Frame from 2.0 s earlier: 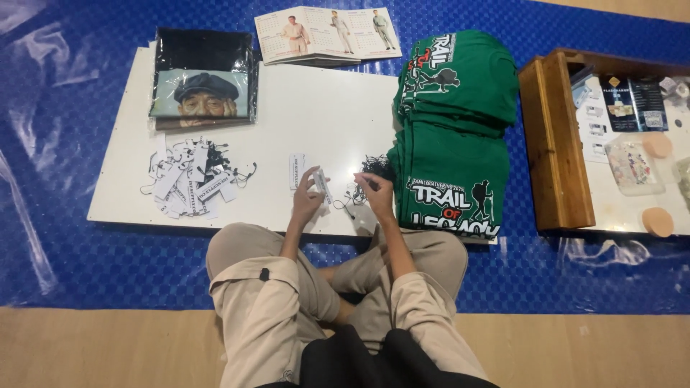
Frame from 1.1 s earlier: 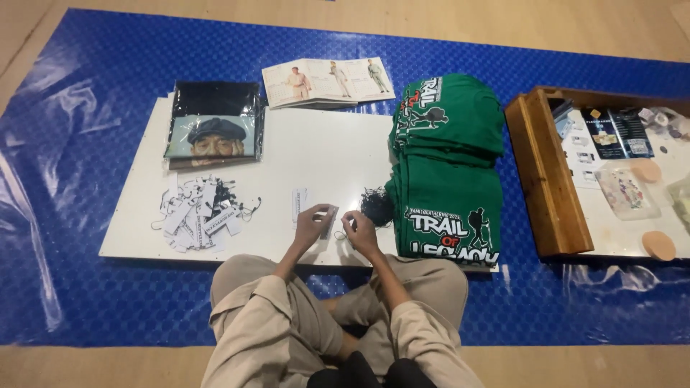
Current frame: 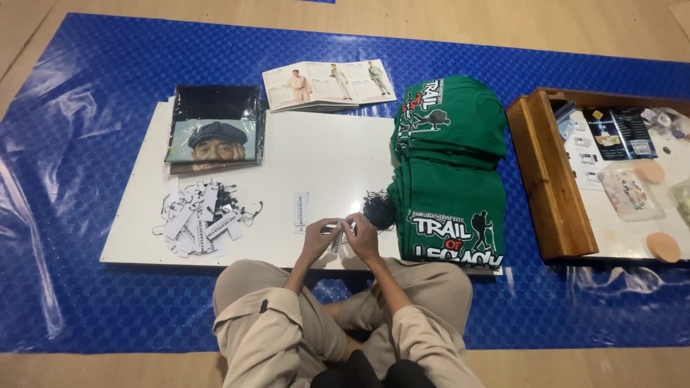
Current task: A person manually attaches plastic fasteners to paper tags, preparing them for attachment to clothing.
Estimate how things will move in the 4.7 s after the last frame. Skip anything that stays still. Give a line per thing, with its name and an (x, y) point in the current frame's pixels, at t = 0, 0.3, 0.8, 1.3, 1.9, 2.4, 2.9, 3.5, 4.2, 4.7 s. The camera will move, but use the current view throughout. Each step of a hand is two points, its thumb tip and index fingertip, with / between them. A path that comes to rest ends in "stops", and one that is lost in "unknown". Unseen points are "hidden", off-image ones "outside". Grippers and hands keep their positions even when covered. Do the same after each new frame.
white paper tag: (336, 239) (336, 240) (339, 235) (326, 221) (302, 209) (309, 224) (331, 231) (333, 236) stops
black string fastener: (344, 226) (344, 226) (342, 226) (340, 216) (333, 207) (339, 213) (343, 223) stops
left hand: (344, 225)/(341, 218) (334, 224)/(340, 219) (339, 224)/(339, 220) (326, 213)/(325, 212) (301, 205)/(302, 205) (312, 206)/(312, 209) (327, 215)/(328, 217) (340, 223)/(339, 221) stops
right hand: (343, 221)/(346, 222) (343, 220)/(345, 222) (342, 222)/(342, 221) (350, 217)/(349, 216) (367, 211)/(367, 210) (364, 213)/(367, 210) (354, 218)/(353, 212) (357, 213)/(356, 215) (349, 222)/(347, 213) (346, 223)/(347, 216)

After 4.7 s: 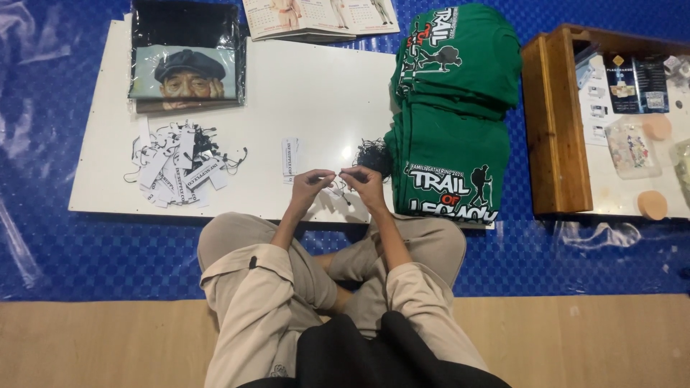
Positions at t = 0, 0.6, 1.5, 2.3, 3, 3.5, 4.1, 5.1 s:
white paper tag: (327, 189) (328, 189) (329, 189) (325, 185) (220, 145) hidden hidden hidden
black string fastener: (337, 179) (336, 180) (335, 181) (330, 176) (236, 137) hidden hidden hidden
left hand: (336, 177)/(333, 171) (336, 179)/(333, 172) (336, 180)/(332, 174) (327, 169)/(329, 169) (231, 124)/(232, 125) (193, 136)/(190, 137) (299, 161)/(273, 153) (301, 158)/(288, 158)
right hand: (339, 175)/(341, 168) (338, 177)/(340, 171) (337, 179)/(339, 173) (324, 191)/(328, 167) (351, 184)/(350, 174) (350, 188)/(349, 183) (349, 186)/(350, 185) (353, 171)/(355, 170)

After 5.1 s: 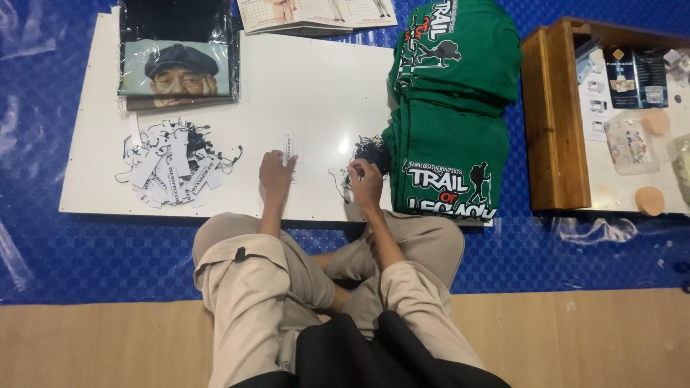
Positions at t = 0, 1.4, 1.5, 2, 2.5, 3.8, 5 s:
black string fastener: (350, 175) (324, 153) (325, 153) (349, 178) stops
left hand: (295, 155)/(281, 155) (292, 148)/(290, 145) (294, 147)/(290, 145) (292, 156)/(280, 143) (292, 166)/(278, 157) (279, 163)/(272, 160) (280, 162)/(272, 159)
right hand: (348, 169)/(350, 167) (361, 162)/(360, 158) (362, 162)/(361, 158) (351, 178)/(350, 174) (350, 181)/(348, 177) (353, 178)/(348, 175) (346, 178)/(345, 174)

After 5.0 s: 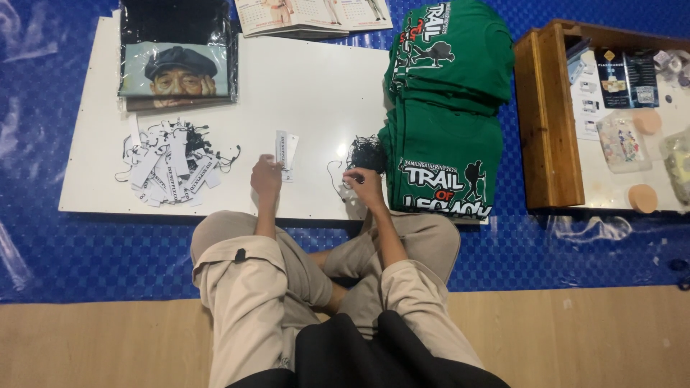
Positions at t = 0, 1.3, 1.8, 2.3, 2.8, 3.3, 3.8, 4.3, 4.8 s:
white paper tag: (281, 150) (324, 188) (318, 187) (320, 188) (324, 188) (326, 193) (328, 194) (318, 174) (287, 171)
black string fastener: (345, 180) (336, 184) (338, 184) (336, 183) (335, 178) (335, 174) (331, 176) (323, 177) (311, 171)
left hand: (280, 162)/(272, 159) (329, 183)/(328, 176) (320, 179)/(318, 169) (323, 179)/(320, 170) (326, 182)/(322, 172) (331, 184)/(327, 174) (328, 177)/(325, 175) (313, 166)/(312, 165) (288, 161)/(287, 160)
right hand: (344, 176)/(343, 173) (330, 187)/(327, 185) (337, 175)/(335, 171) (335, 171)/(332, 167) (333, 177)/(331, 173) (334, 176)/(336, 172) (331, 179)/(332, 175) (329, 181)/(330, 178) (331, 185)/(331, 183)

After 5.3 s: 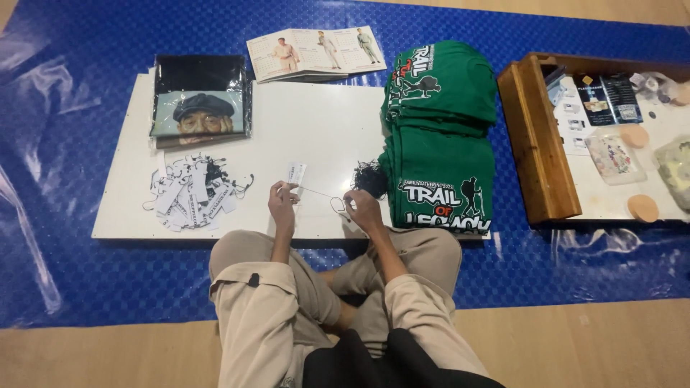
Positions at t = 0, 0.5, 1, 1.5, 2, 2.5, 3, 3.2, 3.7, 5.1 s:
white paper tag: (290, 198) (299, 197) (317, 204) (322, 217) stops
black string fastener: (320, 194) (325, 193) (343, 205) (339, 207) (337, 204) stops
left hand: (284, 184)/(286, 183) (286, 183)/(288, 182) (315, 193)/(313, 194) (325, 201)/(327, 201) (330, 203)/(330, 204) (335, 204)/(333, 203) stops
right hand: (346, 201)/(344, 199) (353, 202)/(353, 197) (366, 206)/(367, 201) (355, 205)/(353, 199) (350, 201)/(349, 198) (341, 206)/(340, 200) stops

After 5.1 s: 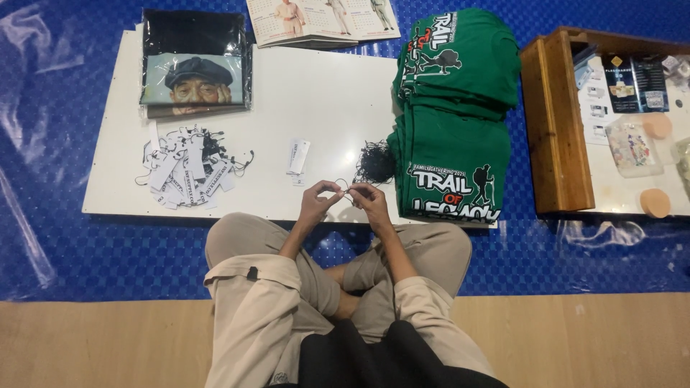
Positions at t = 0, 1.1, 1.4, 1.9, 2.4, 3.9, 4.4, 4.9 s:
white paper tag: (332, 203) (333, 204) (333, 203) (333, 204) (333, 204) (235, 155) (192, 146) (195, 155)
black string fastener: (342, 186) (342, 187) (342, 186) (342, 187) (342, 187) (247, 158) (198, 136) hidden
left hand: (344, 194)/(339, 187) (345, 195)/(339, 188) (345, 196)/(339, 188) (345, 195)/(339, 187) (345, 197)/(339, 189) (251, 142)/(247, 139) (198, 145)/(186, 132) (248, 160)/(250, 151)
right hand: (350, 191)/(351, 185) (350, 191)/(350, 191) (349, 191)/(349, 191) (349, 192)/(349, 192) (348, 193)/(349, 193) (325, 215)/(326, 209) (353, 196)/(351, 188) (355, 191)/(355, 183)

